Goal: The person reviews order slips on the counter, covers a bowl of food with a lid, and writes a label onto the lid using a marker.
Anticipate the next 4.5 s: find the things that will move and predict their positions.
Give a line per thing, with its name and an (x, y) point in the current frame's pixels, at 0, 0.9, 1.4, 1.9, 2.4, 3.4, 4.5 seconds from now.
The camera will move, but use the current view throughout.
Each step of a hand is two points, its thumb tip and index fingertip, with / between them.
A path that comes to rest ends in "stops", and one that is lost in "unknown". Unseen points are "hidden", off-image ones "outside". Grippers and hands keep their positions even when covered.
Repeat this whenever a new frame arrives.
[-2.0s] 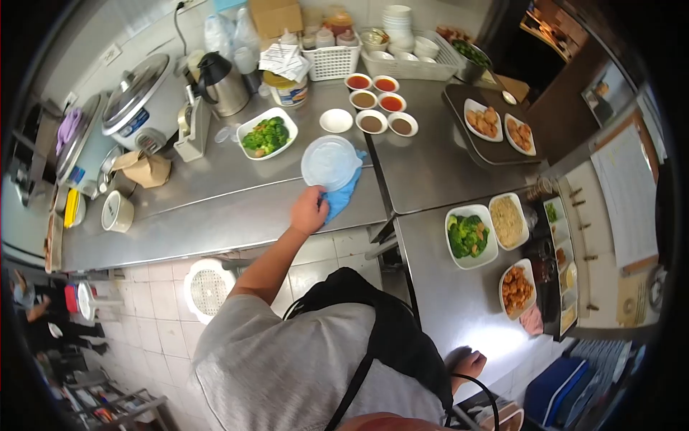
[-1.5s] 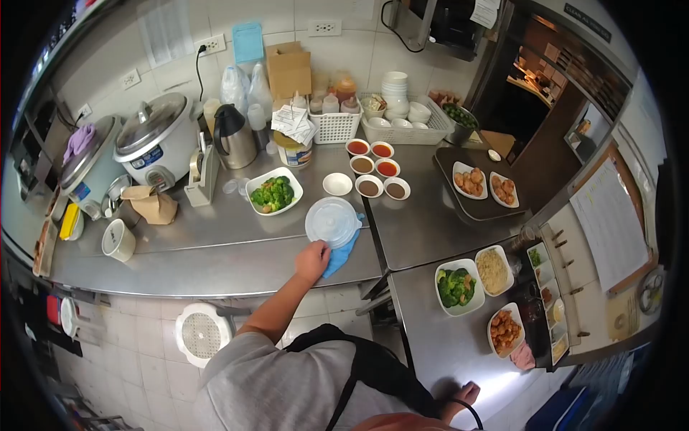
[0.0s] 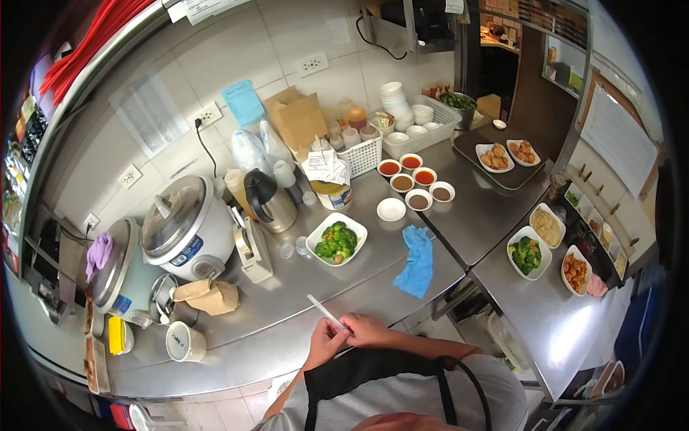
clear round plastic lid: (326, 314) (351, 293) (339, 302) (340, 300) (345, 295) (296, 291) (302, 276)
clear round plastic lid: (326, 314) (356, 289) (343, 298) (344, 297) (348, 292) (371, 274) (377, 276)
clear round plastic lid: (326, 314) (356, 289) (343, 298) (344, 297) (348, 292) (371, 274) (377, 276)
left hand: (347, 331)/(339, 328) (369, 305)/(367, 303) (366, 308)/(366, 312) (368, 310)/(367, 314) (369, 307)/(368, 312) (292, 305)/(297, 310) (288, 302)/(290, 305)
right hand: (343, 338)/(344, 324) (374, 313)/(369, 300) (371, 309)/(367, 301) (375, 307)/(378, 305) (374, 306)/(376, 303) (403, 269)/(405, 273) (407, 274)/(409, 279)

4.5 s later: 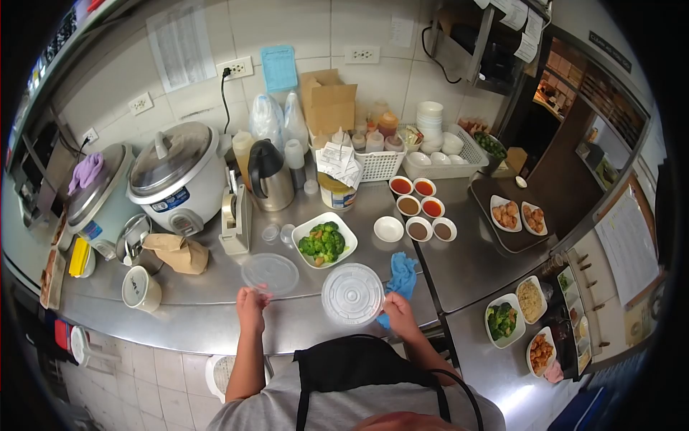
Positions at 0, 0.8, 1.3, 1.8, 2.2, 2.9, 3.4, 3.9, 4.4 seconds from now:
clear round plastic lid: (353, 294) (326, 306) (328, 311) (326, 311) (321, 307) (320, 305) (290, 303) (325, 304) (320, 297)
clear round plastic lid: (353, 294) (326, 306) (328, 311) (326, 311) (321, 307) (320, 305) (333, 299) (326, 303) (320, 297)
left hand: (254, 290)/(256, 293) (324, 308)/(327, 301) (332, 312)/(336, 309) (332, 310)/(336, 308) (339, 317)/(333, 315) (335, 323)/(328, 328) (288, 304)/(286, 309) (343, 328)/(337, 317) (333, 326)/(327, 314)
right hand: (384, 303)/(384, 309) (352, 309)/(353, 312) (342, 319)/(344, 321) (342, 316)/(343, 320) (342, 319)/(344, 321) (337, 328)/(340, 329) (354, 312)/(357, 313) (346, 314)/(346, 318) (341, 314)/(339, 317)

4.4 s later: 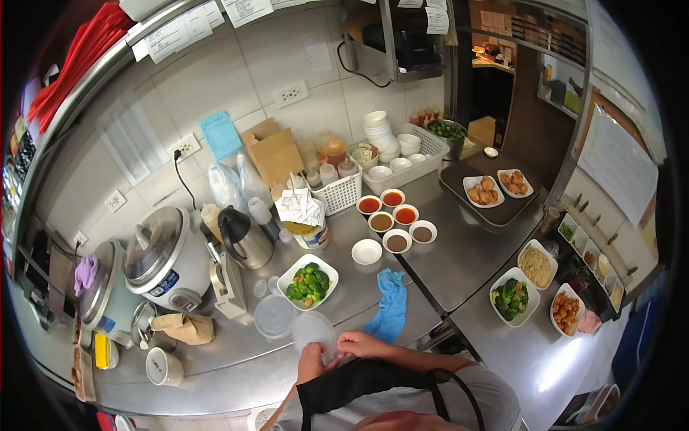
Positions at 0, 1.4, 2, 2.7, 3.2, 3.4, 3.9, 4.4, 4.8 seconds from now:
clear round plastic lid: (314, 336) (268, 313) (268, 309) stops
clear round plastic lid: (314, 336) (268, 313) (268, 309) stops
left hand: (334, 359)/(324, 350) (279, 331)/(274, 323) (280, 331)/(274, 322) (285, 328)/(265, 320) stops
right hand: (337, 346)/(337, 349) (365, 327)/(366, 326) (365, 327)/(366, 326) (386, 306)/(383, 306) stops

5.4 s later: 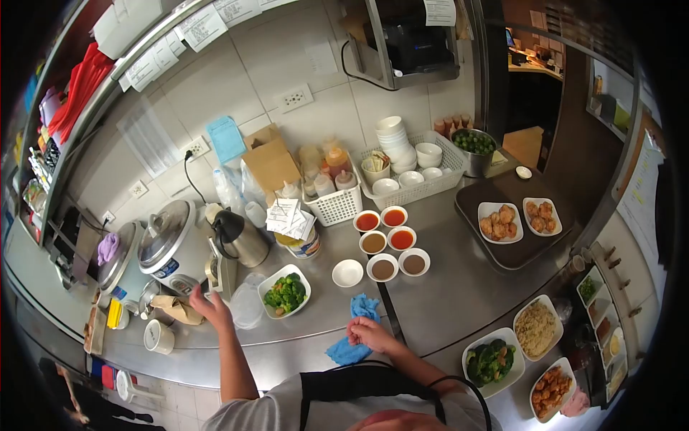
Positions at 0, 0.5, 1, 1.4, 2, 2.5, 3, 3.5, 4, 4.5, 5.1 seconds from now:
left hand: (214, 295)/(198, 287) outside outside outside/(437, 428) (462, 349)/(474, 360) outside (324, 429)/(427, 388) (355, 359)/(435, 349) (285, 422)/(383, 396) (247, 373)/(296, 291) (371, 322)/(375, 316)

